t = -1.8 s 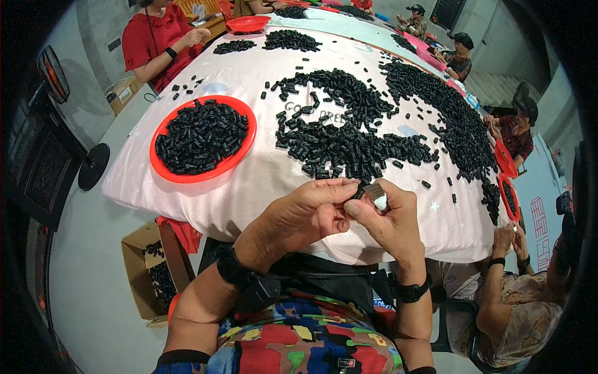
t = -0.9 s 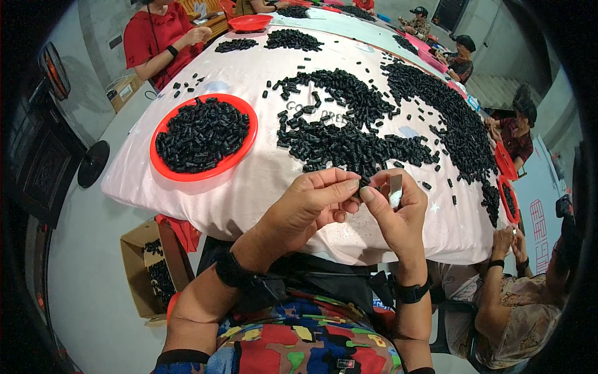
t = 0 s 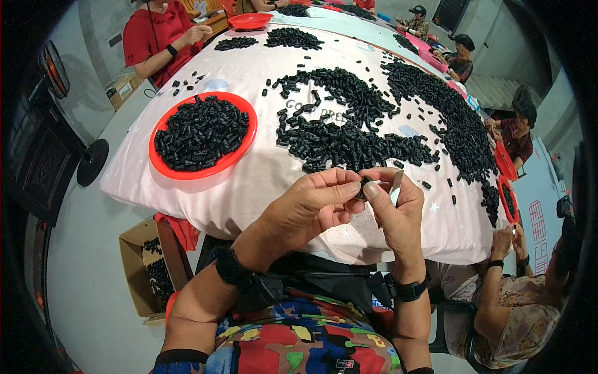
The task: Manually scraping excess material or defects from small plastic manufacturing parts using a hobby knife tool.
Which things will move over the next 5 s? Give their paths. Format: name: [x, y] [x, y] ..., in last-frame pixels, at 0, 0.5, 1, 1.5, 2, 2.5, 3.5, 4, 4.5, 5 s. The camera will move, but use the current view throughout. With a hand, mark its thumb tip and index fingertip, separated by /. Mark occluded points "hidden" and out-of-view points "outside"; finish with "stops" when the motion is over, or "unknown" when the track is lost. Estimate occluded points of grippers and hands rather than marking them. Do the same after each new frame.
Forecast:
metal hobby knife blade: [396, 186] [400, 186] [386, 193] [376, 193] [375, 194] [374, 196] [373, 196] [386, 196] [384, 195] [377, 191]
right hand: [368, 188]/[365, 174] [372, 184]/[370, 179] [355, 201]/[365, 197] [347, 206]/[357, 191] [346, 206]/[357, 191] [345, 206]/[355, 188] [345, 204]/[354, 191] [363, 194]/[365, 179] [360, 194]/[365, 191] [351, 202]/[361, 194]

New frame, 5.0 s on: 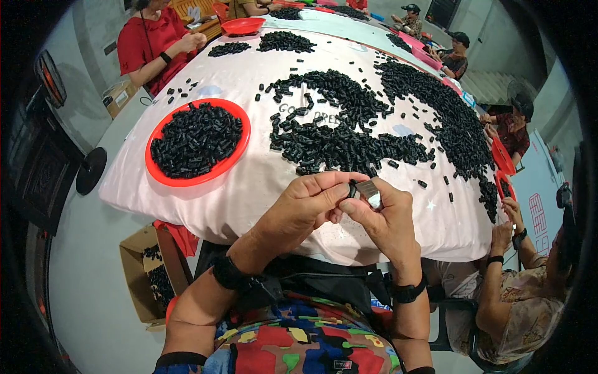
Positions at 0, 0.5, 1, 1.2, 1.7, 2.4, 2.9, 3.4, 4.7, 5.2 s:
left hand: [345, 186]/[363, 182] [346, 189]/[363, 180] [345, 189]/[360, 184] [344, 189]/[360, 183] [345, 187]/[360, 183] [343, 187]/[359, 184] [344, 187]/[359, 183] [335, 179]/[347, 175] [343, 187]/[359, 183] [340, 188]/[357, 184]
right hand: [343, 204]/[353, 195] [338, 205]/[349, 190] [337, 206]/[346, 188] [337, 206]/[347, 189] [337, 205]/[346, 188] [336, 205]/[347, 189] [338, 202]/[345, 186] [353, 196]/[354, 182] [337, 207]/[347, 190] [336, 205]/[344, 185]

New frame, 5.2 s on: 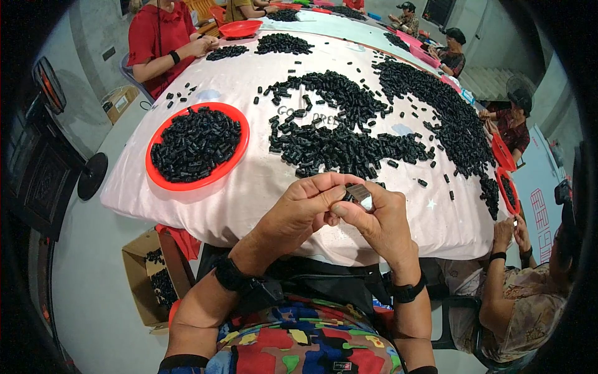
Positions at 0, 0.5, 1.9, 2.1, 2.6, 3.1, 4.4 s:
metal hobby knife blade: [361, 195] [352, 196] [375, 189] [381, 188] [367, 194] [364, 197] [372, 194]
small black plastic part: [347, 193] [346, 190] [339, 190] [346, 180] [350, 190] stops
left hand: [339, 190]/[356, 185] [339, 191]/[355, 184] [335, 181]/[345, 177] [335, 180]/[348, 173] [340, 186]/[359, 185] [344, 189]/[361, 183] [340, 185]/[354, 177]
right hand: [335, 207]/[343, 186] [332, 212]/[339, 192] [350, 190]/[347, 185] [355, 187]/[354, 183] [343, 205]/[353, 199] [337, 208]/[347, 186] [345, 195]/[352, 181]

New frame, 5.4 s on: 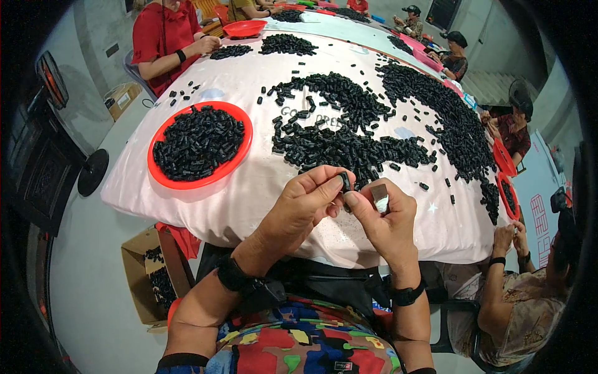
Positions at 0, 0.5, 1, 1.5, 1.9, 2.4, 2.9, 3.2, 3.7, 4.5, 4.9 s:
metal hobby knife blade: [380, 196] [367, 196] [364, 199] [365, 199] [363, 200] [363, 199] [376, 195] [380, 191] [395, 186] [392, 172] [373, 187]
small black plastic part: [344, 181] [353, 193] [353, 194] [352, 196] [352, 196] [352, 196] [353, 192] [350, 196] [355, 201] [348, 193] [349, 192]
left hand: [338, 180]/[352, 174] [347, 189]/[363, 187] [347, 191]/[362, 186] [347, 193]/[361, 188] [347, 196]/[361, 189] [347, 197]/[361, 188] [345, 194]/[356, 183] [346, 192]/[358, 179] [351, 196]/[362, 186] [343, 187]/[357, 180] [341, 185]/[356, 178]
right hand: [351, 197]/[358, 194] [341, 208]/[351, 200] [340, 209]/[350, 200] [338, 212]/[347, 197] [336, 212]/[345, 195] [335, 212]/[344, 199] [343, 203]/[354, 197] [351, 195]/[354, 191] [370, 184]/[368, 190] [390, 177]/[378, 181] [366, 194]/[359, 195]

